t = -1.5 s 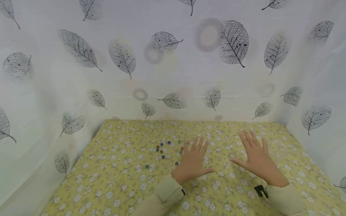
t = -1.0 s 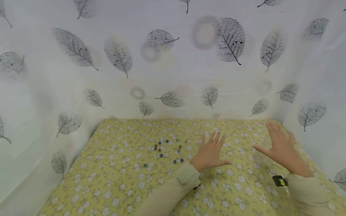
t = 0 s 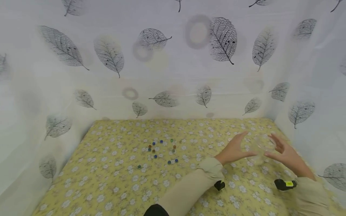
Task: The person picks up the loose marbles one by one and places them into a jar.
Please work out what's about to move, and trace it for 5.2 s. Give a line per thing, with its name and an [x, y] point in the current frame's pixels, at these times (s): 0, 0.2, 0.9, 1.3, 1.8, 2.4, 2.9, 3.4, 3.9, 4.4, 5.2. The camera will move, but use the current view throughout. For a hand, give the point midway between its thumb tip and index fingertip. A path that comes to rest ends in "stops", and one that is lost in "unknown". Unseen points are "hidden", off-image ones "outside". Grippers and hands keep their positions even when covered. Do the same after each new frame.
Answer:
clear plastic jar: [259, 150] [259, 150] [256, 149] [245, 147] [227, 148] [212, 151] [206, 153] stops
left hand: [253, 142] [257, 143] [257, 144] [245, 143] [228, 144] [212, 146] [205, 148] [204, 149] [196, 147] [172, 143] [148, 158]
right hand: [269, 142] [266, 145] [258, 150] [246, 149] [229, 150] [215, 153] [209, 154] stops

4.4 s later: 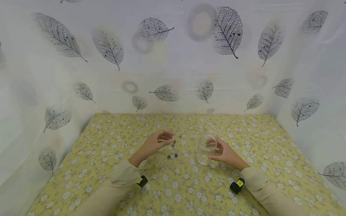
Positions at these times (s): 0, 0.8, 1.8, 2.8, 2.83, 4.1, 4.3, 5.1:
green glass marble: [139, 161] [139, 161] [139, 161] [139, 161] [139, 160] [148, 152] [152, 150] [181, 141]
left hand: [173, 139] [148, 153] [141, 161] [140, 163] [140, 163] [148, 154] [153, 152] [182, 144]

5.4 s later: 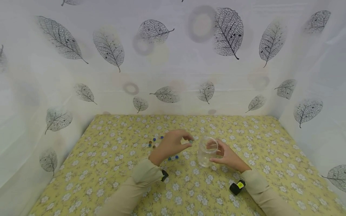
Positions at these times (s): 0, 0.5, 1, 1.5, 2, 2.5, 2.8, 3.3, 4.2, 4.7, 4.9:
green glass marble: [191, 142] [200, 143] [203, 143] hidden hidden hidden hidden hidden hidden hidden hidden
left hand: [192, 144] [202, 145] [204, 145] [204, 145] [196, 145] [180, 150] [175, 153] [172, 159] stops

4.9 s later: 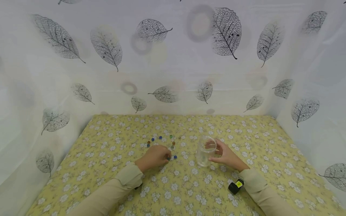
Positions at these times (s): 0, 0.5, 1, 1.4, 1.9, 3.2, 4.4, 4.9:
teal glass marble: [168, 158] [168, 158] [172, 150] [182, 144] [191, 140] [207, 138] hidden hidden
left hand: [170, 162] [170, 162] [173, 153] [183, 147] [192, 142] [208, 139] [193, 139] [181, 144]

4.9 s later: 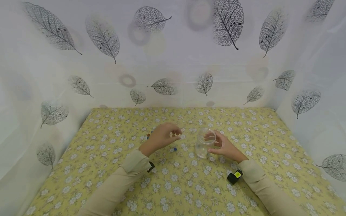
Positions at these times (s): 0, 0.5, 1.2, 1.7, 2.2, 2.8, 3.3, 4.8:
blue glass marble: [175, 149] [175, 149] [175, 149] [175, 149] [176, 149] [176, 148] [179, 141] [201, 129]
left hand: [181, 137] [178, 143] [177, 148] [177, 150] [177, 152] [177, 151] [180, 142] [203, 130]

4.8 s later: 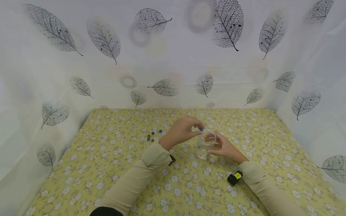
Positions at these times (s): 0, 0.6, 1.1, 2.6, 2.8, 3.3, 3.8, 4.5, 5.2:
blue glass marble: [201, 130] [204, 130] [198, 149] stops
left hand: [203, 131] [205, 132] [205, 132] [177, 133] [171, 134] [160, 138] [157, 142] [157, 144] [155, 148]

